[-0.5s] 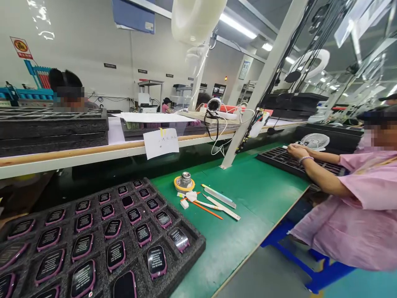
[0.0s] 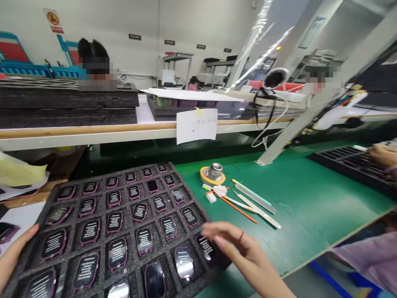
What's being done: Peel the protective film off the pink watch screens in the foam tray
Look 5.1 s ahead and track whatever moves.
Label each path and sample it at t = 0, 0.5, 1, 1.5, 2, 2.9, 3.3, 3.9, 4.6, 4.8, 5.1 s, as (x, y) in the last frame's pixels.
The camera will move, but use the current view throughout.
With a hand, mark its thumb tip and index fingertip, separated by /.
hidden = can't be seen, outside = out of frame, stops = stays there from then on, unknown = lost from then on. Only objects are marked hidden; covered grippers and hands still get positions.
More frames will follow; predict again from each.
black foam tray of pink watches: (115, 236) (135, 240) (138, 231) stops
pink smartwatch: (162, 168) (169, 169) (172, 173) stops
pink smartwatch: (169, 180) (175, 182) (176, 183) (178, 185) stops
pink smartwatch: (148, 171) (153, 172) (156, 176) stops
right hand: (211, 240)/(199, 227) (209, 220)/(206, 191) (171, 180)/(170, 170) (174, 179)/(172, 168) (184, 198)/(178, 184) (144, 213)/(140, 194) (144, 203)/(142, 183) (136, 194)/(136, 178) (131, 197)/(138, 179) (137, 193)/(144, 176) (114, 208)/(112, 187)

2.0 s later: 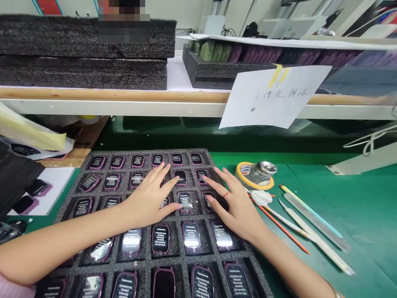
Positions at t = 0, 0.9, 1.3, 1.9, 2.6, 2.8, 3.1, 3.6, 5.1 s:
left hand: (180, 206)/(178, 178) (138, 210)/(138, 182) (133, 200)/(131, 174) (144, 183)/(138, 162) (99, 180)/(91, 163) (96, 178)/(90, 165) (98, 183)/(94, 168) (98, 184)/(91, 166) (86, 213)/(79, 180)
right hand: (209, 196)/(203, 178) (159, 205)/(156, 180) (160, 192)/(160, 168) (152, 180)/(154, 161) (146, 182)/(157, 161) (154, 179)/(163, 160) (127, 190)/(128, 167) (116, 188)/(121, 165) (117, 244)/(109, 212)

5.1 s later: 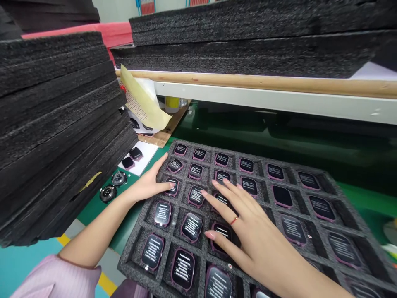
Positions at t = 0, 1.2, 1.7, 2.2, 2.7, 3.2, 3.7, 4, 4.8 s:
left hand: (174, 184)/(167, 153) (171, 185)/(168, 154) (173, 176)/(170, 154) (162, 212)/(158, 178) (156, 212)/(155, 179) (155, 217)/(153, 183) (153, 253)/(147, 203) (150, 250)/(144, 205) outside
right hand: (210, 226)/(204, 192) (236, 242)/(229, 206) (245, 250)/(237, 210) (232, 290)/(215, 242) (204, 277)/(194, 231) outside/(193, 269) outside/(188, 285) outside/(195, 287) outside/(274, 288)

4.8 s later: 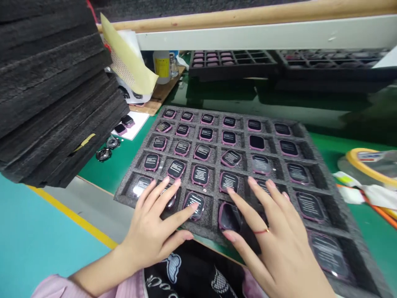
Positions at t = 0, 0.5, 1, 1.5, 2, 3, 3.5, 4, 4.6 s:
orange stick: (381, 215) (381, 215) (381, 215) (381, 215) (381, 215) (381, 215) (395, 215) outside (361, 155)
white cloth: (378, 195) (378, 195) (378, 195) (378, 195) (378, 195) (378, 195) (378, 195) (378, 161) outside
left hand: (185, 228)/(194, 207) (206, 215)/(200, 175) (207, 212)/(206, 174) (293, 255)/(285, 189) (281, 247)/(291, 202) (263, 247)/(294, 239) (263, 266)/(263, 248) unknown
right hand: (229, 227)/(232, 192) (237, 217)/(239, 185) (300, 225)/(303, 192) (330, 240)/(338, 206) (357, 270)/(379, 245) outside outside outside (346, 149)/(348, 150)

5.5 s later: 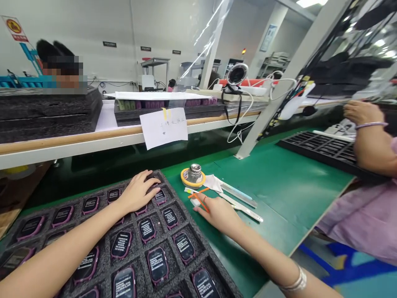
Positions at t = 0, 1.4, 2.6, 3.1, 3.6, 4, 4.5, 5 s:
orange stick: (200, 199) (172, 163) (176, 166) (179, 166) (171, 170) (171, 170) (157, 164) (152, 171)
white and yellow toothbrush: (198, 193) (224, 183) stops
pink smartwatch: hidden (150, 185) hidden (157, 180) hidden hidden hidden hidden
left hand: (158, 188)/(160, 183) (155, 187)/(156, 181) (164, 197)/(166, 193) (164, 201)/(162, 197) (164, 204)/(159, 186) (164, 200)/(159, 181) (140, 195)/(141, 188) (140, 196)/(136, 182)
right hand: (200, 203)/(199, 195) (158, 162)/(157, 165) (160, 162)/(159, 165) (164, 169)/(162, 175) (157, 177)/(164, 184) (157, 178)/(164, 185) (142, 168)/(141, 173) (138, 175)/(144, 177)

